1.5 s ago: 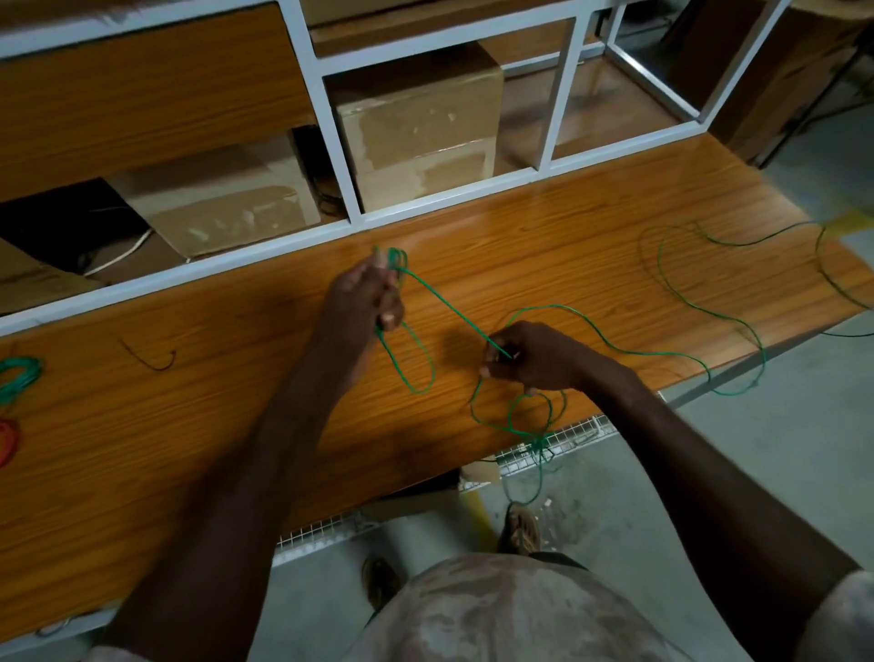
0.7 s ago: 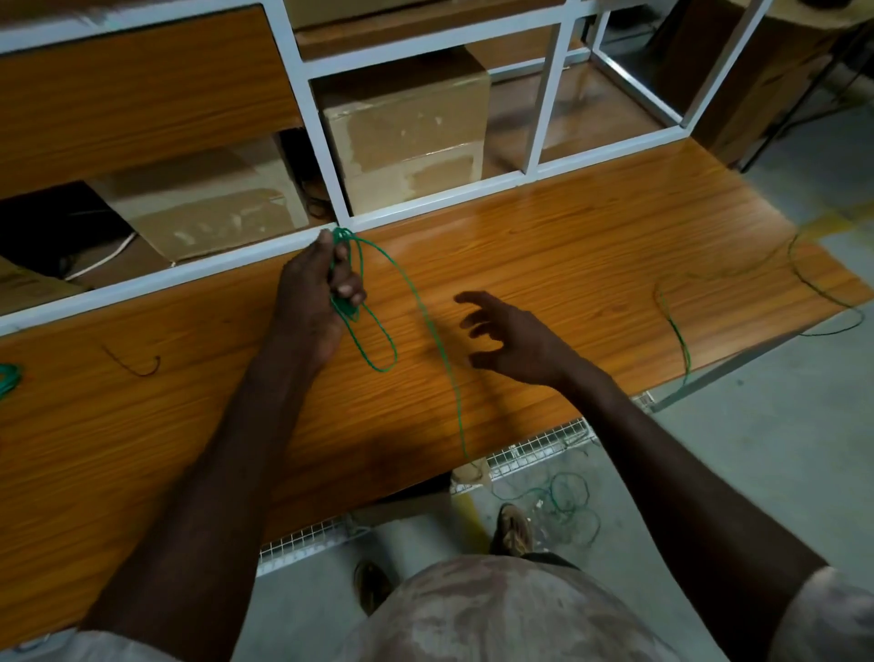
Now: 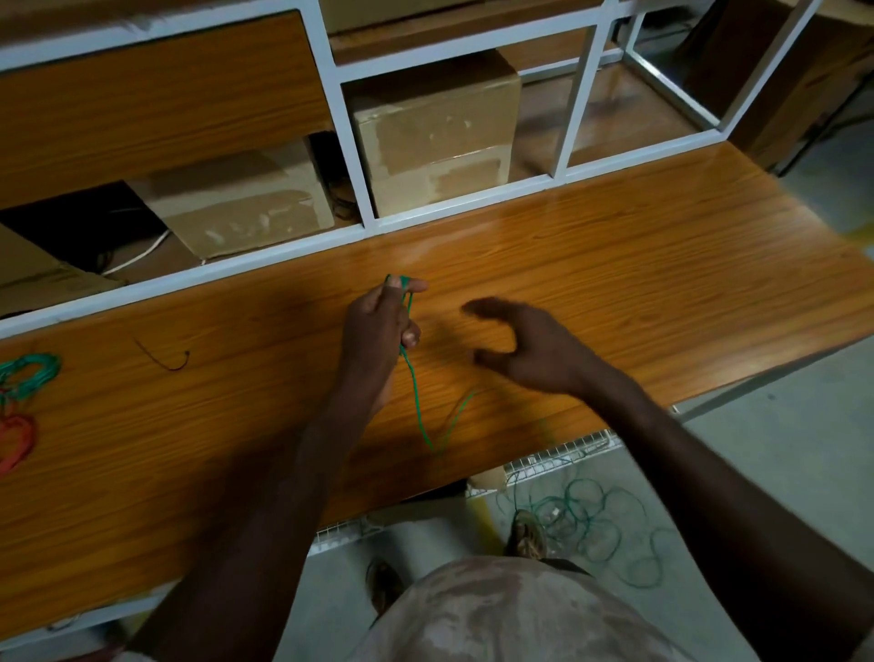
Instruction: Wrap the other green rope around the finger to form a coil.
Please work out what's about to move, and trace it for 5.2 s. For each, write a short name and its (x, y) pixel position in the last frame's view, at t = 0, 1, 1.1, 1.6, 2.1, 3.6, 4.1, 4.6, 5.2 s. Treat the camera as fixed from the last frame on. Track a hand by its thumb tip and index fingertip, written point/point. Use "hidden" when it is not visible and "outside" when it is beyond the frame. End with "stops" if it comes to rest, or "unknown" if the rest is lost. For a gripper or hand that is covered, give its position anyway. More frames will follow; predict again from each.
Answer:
long green rope: (406, 311) (415, 315) (398, 291) (369, 289) (425, 342) (424, 317) (353, 254) (421, 353) (347, 266)
left hand: (392, 278)/(423, 287) (407, 279)/(449, 265) (385, 255)/(425, 233) (369, 266)/(381, 248) (415, 318)/(464, 309) (407, 293)/(456, 275) (336, 225)/(358, 206) (427, 343)/(426, 395) (316, 237)/(352, 202)
right hand: (474, 360)/(470, 316) (472, 293)/(472, 304) (460, 335)/(454, 345) (477, 344)/(460, 357) (490, 234)/(490, 255) (485, 291)/(487, 303) (454, 414)/(424, 406) (521, 232)/(516, 245) (463, 371)/(447, 372)

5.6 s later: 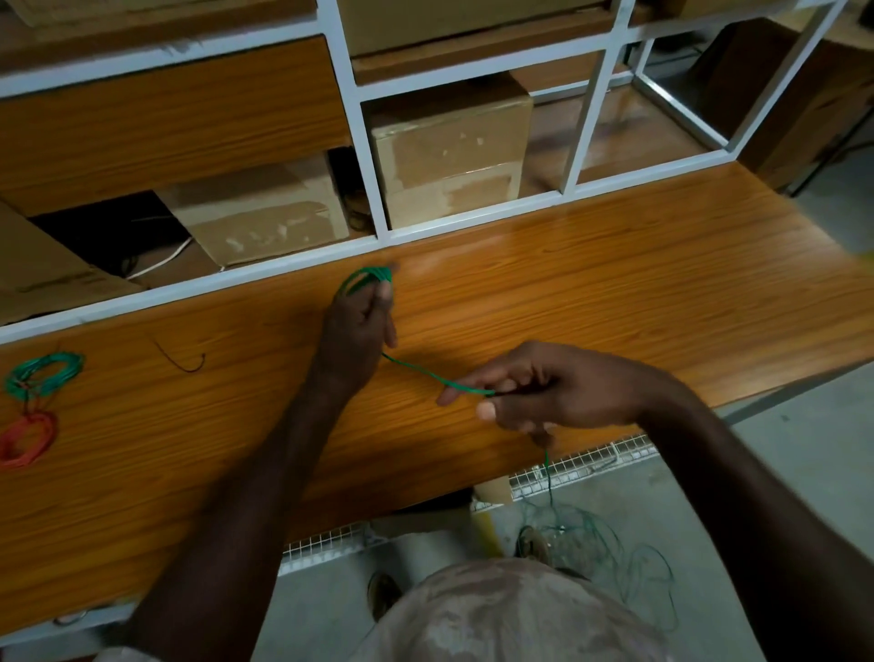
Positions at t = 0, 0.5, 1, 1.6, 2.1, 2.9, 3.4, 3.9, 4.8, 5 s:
long green rope: (377, 287) (442, 359) (367, 270) (378, 342) (410, 339) (361, 299) (443, 356) (348, 250) (431, 375) (419, 356)
left hand: (384, 280)/(411, 290) (436, 344)/(483, 380) (331, 239)/(367, 209) (398, 339)/(401, 347) (403, 323)/(454, 315) (372, 298)/(388, 299) (441, 343)/(467, 397) (320, 225)/(364, 195) (430, 369)/(445, 424) (412, 346)/(467, 339)
right hand: (484, 405)/(445, 396) (499, 272)/(493, 287) (454, 395)/(431, 395) (565, 276)/(551, 290) (520, 298)/(513, 307) (518, 362)/(490, 365) (525, 252)/(515, 269) (467, 365)/(463, 378) (543, 213)/(532, 231) (518, 275)/(514, 290)

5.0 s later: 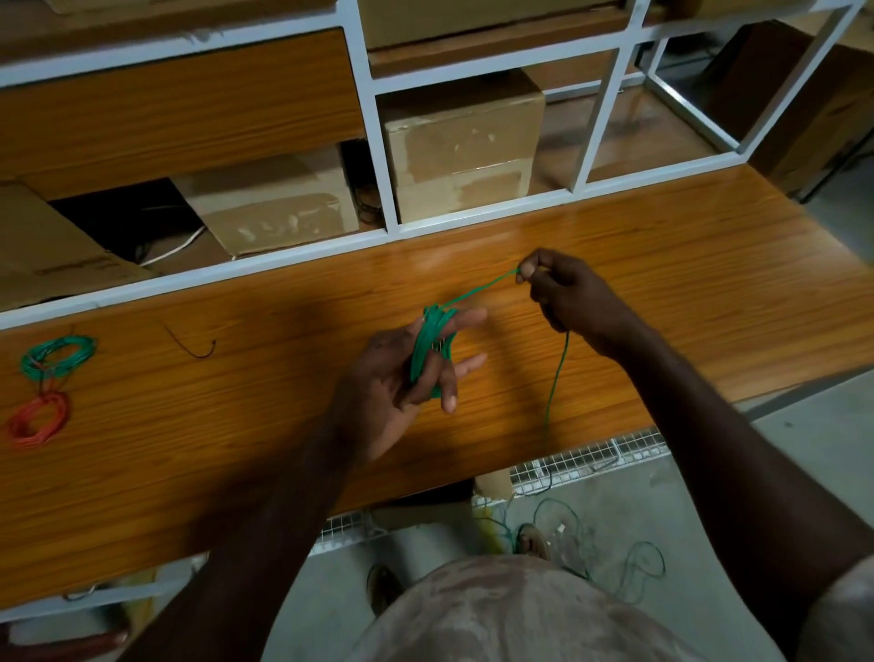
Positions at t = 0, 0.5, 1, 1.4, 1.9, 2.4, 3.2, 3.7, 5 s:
long green rope: (429, 344) (355, 225) (433, 336) (441, 345) (362, 231) (403, 309) (404, 274) (380, 249) (405, 214)
left hand: (424, 332)/(478, 328) (325, 202)/(352, 172) (436, 327)/(449, 338) (435, 323)/(487, 321) (329, 209)/(366, 179) (401, 306)/(410, 321) (390, 248)/(439, 221) (385, 245)/(392, 277) (381, 188)/(420, 170)
right hand: (528, 268)/(524, 283) (467, 381)/(442, 375) (570, 244)/(559, 265) (534, 261)/(528, 279) (477, 371)/(469, 381) (532, 290)/(520, 305) (503, 319)/(493, 326) (551, 362)/(509, 349) (484, 377)/(447, 379)

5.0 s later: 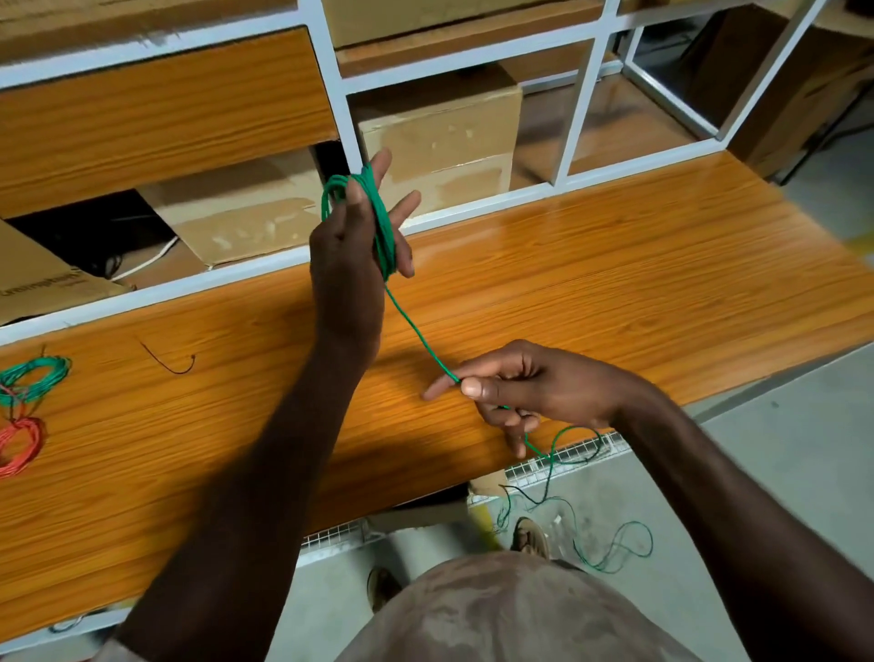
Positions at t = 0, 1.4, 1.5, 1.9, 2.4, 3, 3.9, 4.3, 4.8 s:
long green rope: (376, 222) (346, 222) (337, 222) (305, 227) (253, 233) (414, 308) (394, 250) (385, 257) (446, 351)
left hand: (350, 196)/(391, 175) (331, 198)/(361, 168) (323, 196)/(351, 166) (294, 205)/(311, 177) (226, 220)/(244, 192) (420, 299)/(440, 309) (374, 220)/(418, 199) (373, 235)/(406, 229) (455, 327)/(470, 354)
right hand: (465, 389)/(428, 392) (447, 390)/(441, 393) (448, 386)/(439, 377) (456, 386)/(434, 394) (470, 380)/(442, 370) (507, 241)/(503, 268) (454, 380)/(443, 396) (460, 388)/(434, 395) (546, 229)/(543, 245)

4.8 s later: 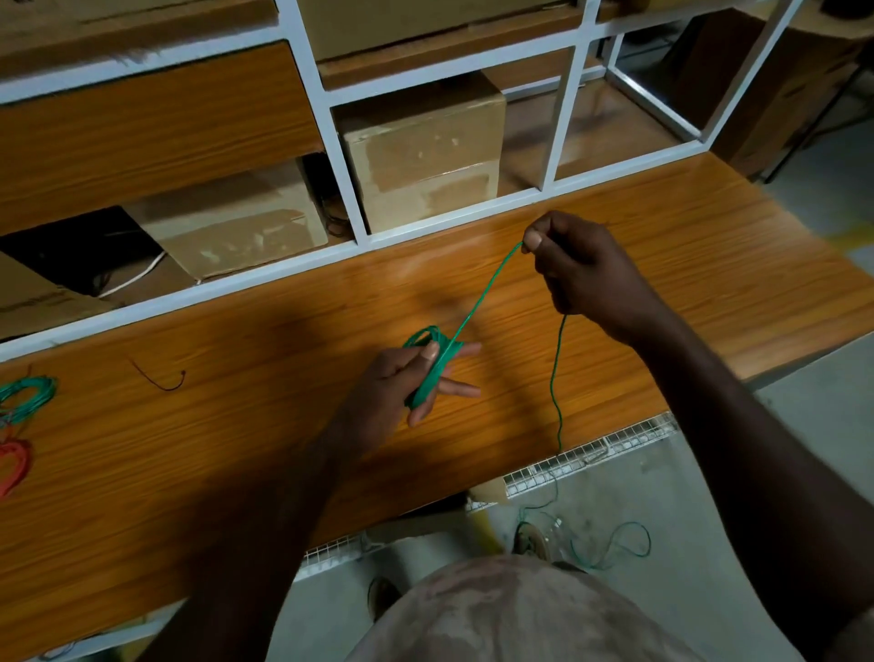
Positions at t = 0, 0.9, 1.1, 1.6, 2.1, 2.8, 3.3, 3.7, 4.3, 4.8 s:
long green rope: (436, 363) (372, 231) (373, 263) (407, 339) (430, 333) (346, 252) (439, 376) (413, 339) (325, 283) (372, 311)
left hand: (444, 339)/(460, 365) (338, 207)/(379, 179) (355, 238)/(388, 230) (410, 324)/(429, 341) (420, 312)/(484, 314) (340, 239)/(372, 236) (438, 357)/(470, 406) (401, 320)/(472, 308) (302, 262)/(333, 230) (384, 295)/(408, 304)
right hand: (533, 238)/(530, 254) (443, 399)/(415, 396) (471, 382)/(447, 387) (586, 208)/(573, 235) (525, 280)/(520, 300) (466, 380)/(447, 392) (560, 212)/(544, 230) (507, 279)/(504, 300) (446, 394)/(433, 410) (467, 325)/(451, 337)

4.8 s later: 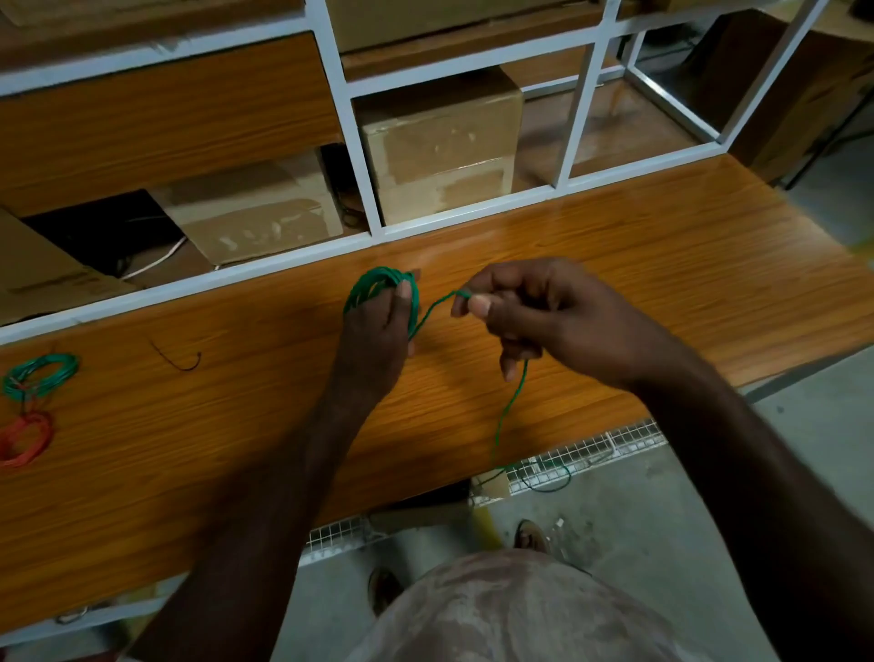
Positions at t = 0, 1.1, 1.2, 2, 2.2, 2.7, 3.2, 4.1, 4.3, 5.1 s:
long green rope: (386, 292) (385, 270) (382, 263) (405, 367) (406, 374) (380, 264) (375, 285) (358, 304) (369, 320) (448, 316)
left hand: (398, 279)/(421, 290) (368, 244)/(411, 222) (356, 237)/(400, 220) (404, 354)/(440, 372) (406, 353)/(452, 360) (355, 244)/(397, 231) (398, 272)/(409, 289) (377, 294)/(383, 329) (390, 312)/(390, 345) (447, 289)/(502, 282)
right hand: (479, 305)/(462, 317) (446, 370)/(427, 374) (446, 377)/(424, 375) (578, 213)/(569, 233) (542, 255)/(536, 275) (433, 403)/(427, 421) (471, 412)/(438, 401) (516, 316)/(481, 334) (517, 314)/(491, 308) (505, 300)/(498, 311)

